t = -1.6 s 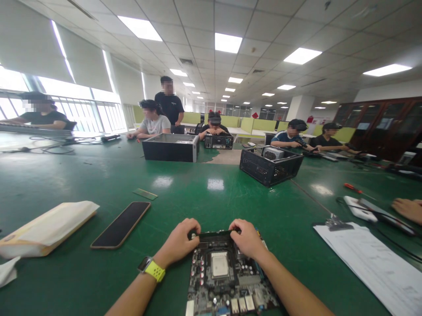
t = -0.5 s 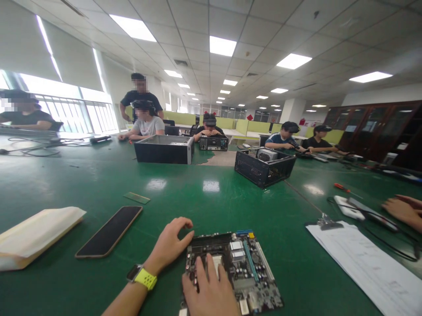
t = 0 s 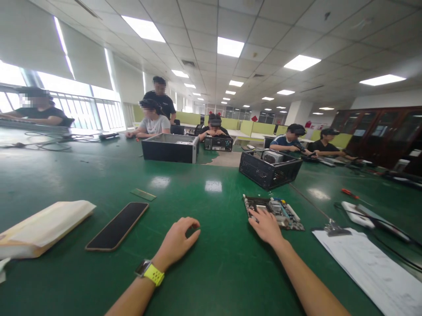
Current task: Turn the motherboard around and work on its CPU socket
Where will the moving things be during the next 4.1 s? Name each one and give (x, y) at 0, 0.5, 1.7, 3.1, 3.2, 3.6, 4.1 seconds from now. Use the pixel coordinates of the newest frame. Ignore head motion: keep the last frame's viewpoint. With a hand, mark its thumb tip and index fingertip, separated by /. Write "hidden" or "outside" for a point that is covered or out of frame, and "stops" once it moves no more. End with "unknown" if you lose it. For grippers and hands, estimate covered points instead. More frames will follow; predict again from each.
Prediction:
black motherboard: (272, 212) (239, 246) (225, 269) stops
left hand: (197, 232)/(199, 230) (206, 238)/(207, 219) (196, 232)/(200, 233) stops
right hand: (250, 219)/(249, 210) (202, 273)/(207, 246) (236, 233)/(232, 233) stops

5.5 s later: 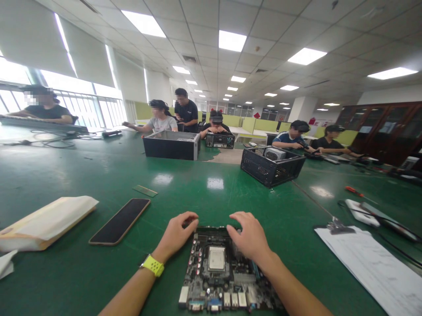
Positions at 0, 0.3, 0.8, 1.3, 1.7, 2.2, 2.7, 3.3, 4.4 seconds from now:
black motherboard: (226, 266) (227, 264) (270, 202) (248, 243) (231, 264) (231, 265) (231, 266) (233, 265) (270, 214)
left hand: (196, 221)/(198, 220) (188, 213)/(188, 215) (192, 216)/(192, 219) (204, 227)/(204, 220) (204, 234)/(209, 215) (202, 233)/(205, 231) (201, 231)/(204, 233) (201, 231)/(206, 225) (202, 224)/(204, 219)
right hand: (227, 230)/(226, 221) (163, 313)/(181, 271) (250, 213)/(252, 206) (213, 266)/(214, 249) (236, 230)/(233, 223) (236, 230)/(231, 230) (236, 232)/(230, 231) (184, 309)/(196, 256) (247, 227)/(250, 220)

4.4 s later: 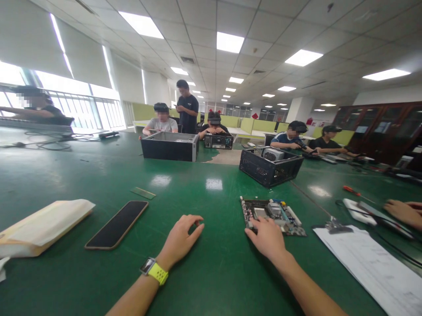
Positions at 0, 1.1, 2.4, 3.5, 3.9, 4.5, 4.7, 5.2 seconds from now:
black motherboard: (270, 215) (229, 267) (228, 267) (229, 267) (228, 267) (231, 265) (244, 242) (272, 206)
left hand: (202, 226)/(204, 222) (198, 235)/(203, 235) (195, 228)/(200, 230) (197, 235)/(200, 236) (196, 233)/(200, 233) (193, 222)/(196, 224) (193, 223)/(197, 224) (196, 225)/(199, 227)
right hand: (248, 229)/(251, 222) (236, 232)/(232, 232) (233, 231)/(230, 231) (234, 231)/(230, 232) (233, 232)/(229, 230) outside/(185, 273) (207, 271)/(206, 251) (252, 216)/(255, 210)

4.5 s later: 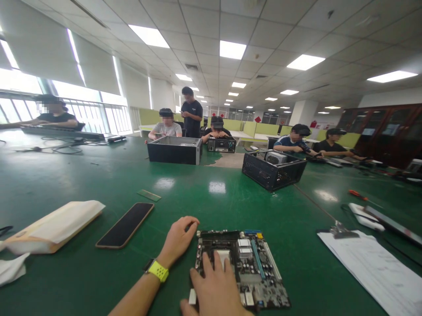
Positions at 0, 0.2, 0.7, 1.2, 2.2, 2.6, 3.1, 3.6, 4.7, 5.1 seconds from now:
black motherboard: (234, 266) (246, 243) (274, 208) (232, 264) (232, 269) (232, 269) (232, 269) (232, 269) (285, 212) (242, 247)
left hand: (196, 222)/(200, 225) (197, 224)/(200, 225) (199, 226)/(203, 228) (209, 244)/(213, 222) (204, 235)/(206, 237) (205, 233)/(207, 236) (206, 232)/(207, 236) (206, 234)/(207, 235) (203, 227)/(205, 229) (208, 233)/(210, 217)
right hand: (176, 315)/(189, 273) (210, 271)/(210, 252) (255, 218)/(258, 213) (223, 242)/(223, 227) (235, 234)/(229, 235) (236, 234)/(230, 233) (239, 235)/(230, 232) (236, 235)/(230, 228) (263, 217)/(265, 211) (211, 266)/(211, 243)

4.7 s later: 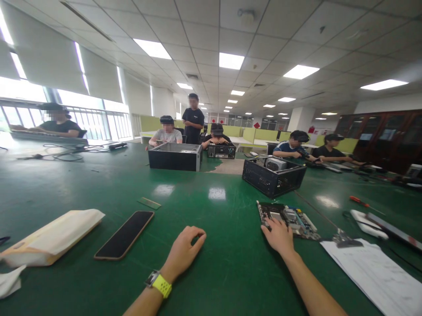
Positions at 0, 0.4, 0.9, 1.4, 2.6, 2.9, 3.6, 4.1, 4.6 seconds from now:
black motherboard: (287, 219) (244, 258) (233, 266) (232, 276) (263, 235) (280, 220) (234, 273) (232, 281) (232, 281)
left hand: (205, 236)/(206, 239) (209, 243)/(211, 226) (206, 242)/(209, 235) (205, 241)/(207, 244) (201, 232)/(202, 228) (200, 233)/(202, 229) (208, 246)/(212, 225) (207, 246)/(210, 245) (208, 244)/(210, 246)
right hand: (264, 226)/(266, 219) (213, 278)/(212, 253) (236, 237)/(234, 231) (239, 239)/(234, 240) (234, 247)/(235, 234) (261, 229)/(262, 223) (215, 258)/(216, 247) (227, 255)/(224, 241) (234, 243)/(230, 245)

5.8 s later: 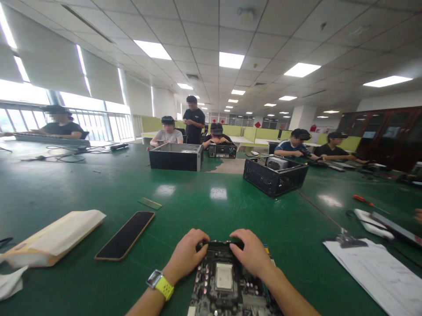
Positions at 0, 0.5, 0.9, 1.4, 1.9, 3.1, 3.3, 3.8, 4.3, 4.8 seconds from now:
black motherboard: (234, 283) (235, 280) (266, 246) (287, 218) (242, 260) (232, 281) (232, 281) (234, 279) (235, 280) (254, 251)
left hand: (205, 247)/(209, 246) (206, 241)/(209, 239) (204, 238)/(206, 236) (204, 238)/(206, 237) (209, 244)/(211, 228) (208, 244)/(209, 246) (208, 246)/(210, 245) (207, 248)/(211, 246) (207, 239)/(208, 231) (203, 236)/(204, 231)
right hand: (233, 245)/(230, 239) (191, 297)/(194, 281) (230, 251)/(230, 237) (264, 224)/(268, 226) (203, 292)/(208, 285) (240, 243)/(235, 243) (238, 242)/(234, 238) (193, 297)/(192, 290) outside/(179, 315) (219, 277)/(215, 265)

